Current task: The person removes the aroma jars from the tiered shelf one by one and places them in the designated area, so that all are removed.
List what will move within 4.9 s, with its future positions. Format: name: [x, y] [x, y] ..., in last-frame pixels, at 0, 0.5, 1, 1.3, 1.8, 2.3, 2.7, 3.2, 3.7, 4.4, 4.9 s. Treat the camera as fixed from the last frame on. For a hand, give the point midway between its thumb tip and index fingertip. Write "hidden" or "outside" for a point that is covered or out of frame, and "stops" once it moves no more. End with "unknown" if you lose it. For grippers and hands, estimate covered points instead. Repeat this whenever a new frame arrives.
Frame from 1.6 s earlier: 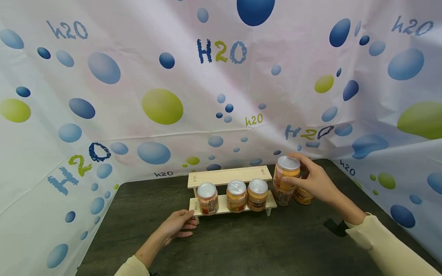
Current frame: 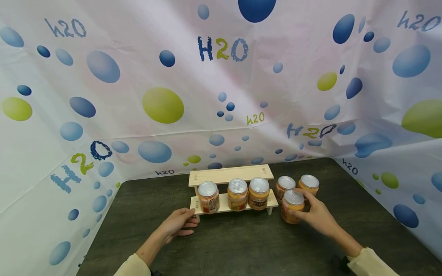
right hand: [290, 200] [288, 201] [289, 203] [289, 204] [291, 199] [293, 184] [271, 181] [254, 186] [254, 189] stops

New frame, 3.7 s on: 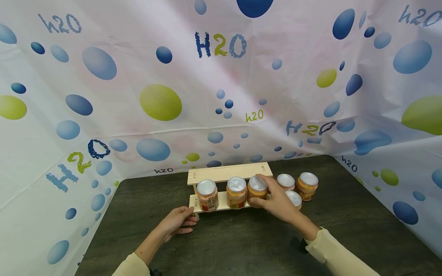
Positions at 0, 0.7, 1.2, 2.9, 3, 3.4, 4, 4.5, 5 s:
orange aroma jar with silver lid: [258, 192] [257, 192] [257, 191] [257, 191] [257, 191] [259, 188] [263, 183] [275, 182] [287, 180]
right hand: [253, 187] [253, 188] [253, 188] [252, 186] [252, 186] [254, 182] [258, 179] [270, 177] [284, 174]

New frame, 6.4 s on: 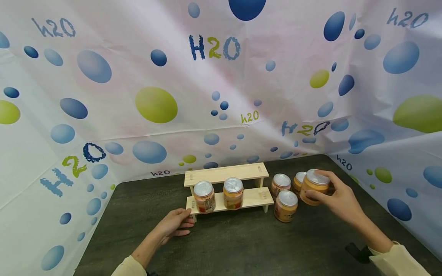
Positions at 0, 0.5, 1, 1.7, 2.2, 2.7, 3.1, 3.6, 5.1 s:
orange aroma jar with silver lid: [315, 188] [317, 195] [316, 198] [313, 203] [311, 204] [309, 206] [311, 206] stops
right hand: [312, 181] [314, 188] [312, 191] [309, 196] [307, 198] [305, 200] [307, 201] [308, 204] [283, 173]

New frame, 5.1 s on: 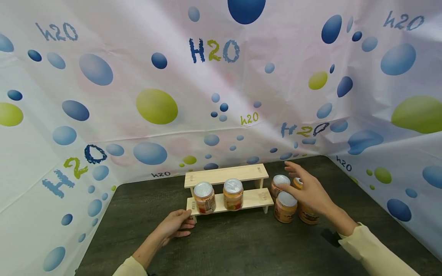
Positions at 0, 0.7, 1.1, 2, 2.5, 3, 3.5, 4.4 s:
orange aroma jar with perforated silver lid: [233, 195] [233, 195] [233, 195] [233, 195] [233, 195] [235, 194] [246, 198] [272, 196]
right hand: [282, 173] [238, 180] [230, 189] [229, 192] [228, 192] [230, 191] [240, 193] [269, 190]

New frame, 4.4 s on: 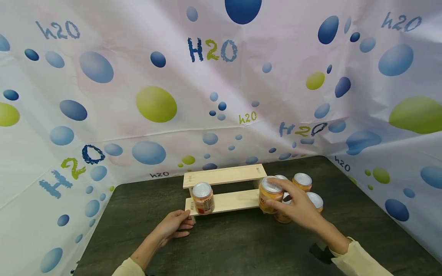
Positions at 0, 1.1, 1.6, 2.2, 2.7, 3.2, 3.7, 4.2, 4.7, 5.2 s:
orange aroma jar with perforated silver lid: [271, 195] [285, 207] [289, 215] [290, 220] [288, 224] [288, 228] [289, 232] stops
right hand: [267, 190] [282, 201] [287, 209] [288, 215] [285, 219] [284, 222] [284, 226] [285, 230] stops

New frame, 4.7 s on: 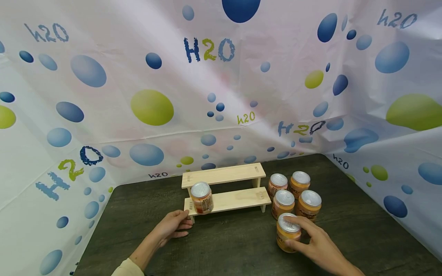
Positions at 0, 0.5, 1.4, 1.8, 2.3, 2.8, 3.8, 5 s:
right hand: [284, 229] [284, 230] [286, 236] [286, 236] [288, 229] [284, 220] [245, 203] [204, 192]

